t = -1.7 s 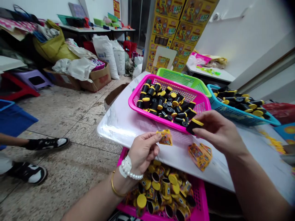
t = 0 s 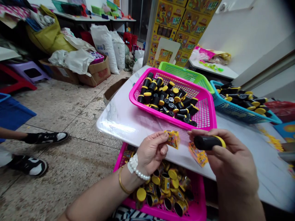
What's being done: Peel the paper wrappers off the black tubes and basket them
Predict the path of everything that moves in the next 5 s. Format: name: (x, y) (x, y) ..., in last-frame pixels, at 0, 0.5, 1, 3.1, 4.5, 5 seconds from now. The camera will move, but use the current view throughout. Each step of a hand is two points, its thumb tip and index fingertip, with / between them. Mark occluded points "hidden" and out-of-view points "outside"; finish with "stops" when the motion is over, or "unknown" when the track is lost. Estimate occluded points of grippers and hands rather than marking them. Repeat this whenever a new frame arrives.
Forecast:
yellow printed wrapper sleeve: (173, 139) (177, 141) (179, 145) (174, 197) (187, 193) (184, 199)
black tube with yellow cap: (209, 142) (193, 143) (194, 149) (178, 199) (190, 196) (186, 202)
left hand: (171, 136)/(167, 138) (175, 137)/(171, 140) (169, 136)/(166, 137) (183, 211)/(181, 192) (200, 197)/(185, 189) (191, 190)/(178, 193)
right hand: (201, 146)/(203, 137) (187, 143)/(195, 138) (187, 153)/(196, 144) unknown

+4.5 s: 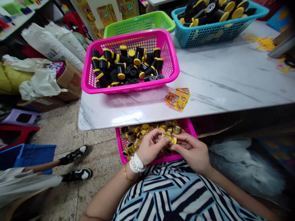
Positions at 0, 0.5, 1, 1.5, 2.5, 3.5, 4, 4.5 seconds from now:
yellow printed wrapper sleeve: (168, 139) (166, 144) (166, 142) (161, 135) hidden hidden hidden hidden
black tube with yellow cap: (171, 139) (168, 145) (167, 143) (162, 136) hidden hidden hidden hidden
yellow printed wrapper sleeve: hidden hidden hidden hidden (157, 125) (141, 123) (125, 123) (130, 51)
left hand: (172, 137)/(167, 137) (166, 136)/(163, 142) (163, 132)/(164, 142) (161, 127)/(161, 133) (151, 122)/(152, 127) (140, 125)/(141, 128) (119, 120)/(125, 127) (127, 47)/(127, 58)
right hand: (171, 145)/(173, 138) (170, 147)/(168, 140) (172, 146)/(170, 143) (171, 132)/(166, 128) (159, 120)/(160, 125) (146, 124)/(143, 129) (142, 85)/(141, 85) unknown

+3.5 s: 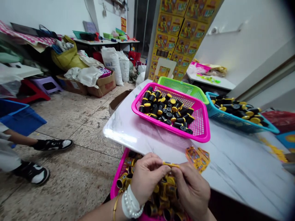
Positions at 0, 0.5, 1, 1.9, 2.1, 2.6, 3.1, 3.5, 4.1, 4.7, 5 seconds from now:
yellow printed wrapper sleeve: (171, 165) (156, 155) (192, 111) (187, 104) (186, 104) (186, 104) (190, 106) (190, 107) (190, 110) hidden hidden
black tube with yellow cap: hidden hidden hidden hidden hidden (198, 106) (196, 109) (198, 110) (196, 114) stops
left hand: (170, 167)/(168, 170) (155, 150)/(151, 157) (192, 109)/(186, 112) (186, 102)/(183, 104) (186, 101)/(182, 103) (187, 101)/(183, 104) (202, 110)/(191, 109) (202, 114)/(193, 109) (203, 117)/(192, 111) stops
right hand: (175, 169)/(171, 173) (182, 131)/(178, 130) unknown

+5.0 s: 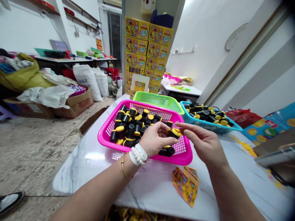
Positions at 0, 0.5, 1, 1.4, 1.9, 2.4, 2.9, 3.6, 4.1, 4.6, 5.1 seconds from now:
yellow printed wrapper sleeve: hidden hidden hidden hidden hidden (166, 130) (168, 130) (169, 130) (168, 131) (169, 142) outside
black tube with yellow cap: (174, 135) (172, 136) (175, 139) (175, 139) (174, 134) (187, 127) (181, 131) (179, 131) (179, 133) (173, 143) outside
left hand: (180, 142)/(169, 132) (176, 144)/(170, 136) (179, 145)/(175, 136) (177, 145)/(177, 136) (179, 142)/(173, 131) (167, 125)/(164, 129) (165, 124)/(164, 129) (165, 125)/(165, 129) (176, 138)/(172, 129) (180, 140)/(177, 138) outside
right hand: (182, 133)/(178, 126) (179, 130)/(174, 130) (180, 135)/(181, 134) (178, 137)/(177, 133) (175, 135)/(174, 131) (193, 127)/(187, 125) (185, 131)/(183, 127) (181, 133)/(184, 128) (181, 139)/(186, 126) (177, 145)/(177, 136) outside

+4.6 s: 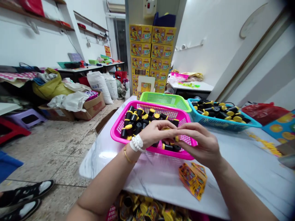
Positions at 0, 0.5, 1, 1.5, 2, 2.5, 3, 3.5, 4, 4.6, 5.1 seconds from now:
yellow printed wrapper sleeve: (171, 136) outside outside outside outside hidden hidden hidden hidden hidden hidden
black tube with yellow cap: (174, 138) outside outside outside outside hidden hidden hidden hidden hidden hidden
yellow printed wrapper sleeve: hidden hidden hidden hidden hidden hidden (189, 180) (174, 177) (166, 190) (155, 193) (140, 197)
left hand: (180, 134)/(179, 133) outside outside outside outside outside (171, 204)/(170, 209) (170, 183)/(168, 182) (154, 189)/(155, 198) (155, 202)/(155, 204) (138, 196)/(135, 210)
right hand: (179, 139)/(177, 131) outside outside outside outside outside (188, 173)/(187, 175) (180, 186)/(177, 184) (171, 186)/(173, 201) (162, 200)/(161, 209) (158, 144)/(158, 146)

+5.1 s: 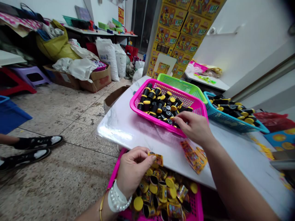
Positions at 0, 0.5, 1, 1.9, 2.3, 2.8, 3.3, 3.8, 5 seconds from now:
yellow printed wrapper sleeve: (156, 159) (158, 150) (163, 145) (164, 151) (166, 150) (168, 153) (169, 161) (175, 171) (172, 192)
black tube with yellow cap: hidden (179, 119) (179, 148) (181, 156) (185, 155) (181, 158) (180, 166) (180, 174) (176, 195)
left hand: (155, 158)/(151, 167) (156, 147)/(151, 153) (162, 144)/(158, 148) (165, 150)/(162, 151) (166, 149)/(160, 153) (165, 149)/(162, 153) (169, 164)/(163, 146) (190, 189)/(185, 171) (175, 188)/(171, 189)
right hand: (175, 123)/(174, 125) (177, 121)/(183, 116) (177, 155)/(176, 133) (192, 158)/(177, 144) (190, 158)/(182, 145) (183, 162)/(182, 150) (181, 174)/(182, 159) (184, 186)/(190, 170) (178, 206)/(180, 191)

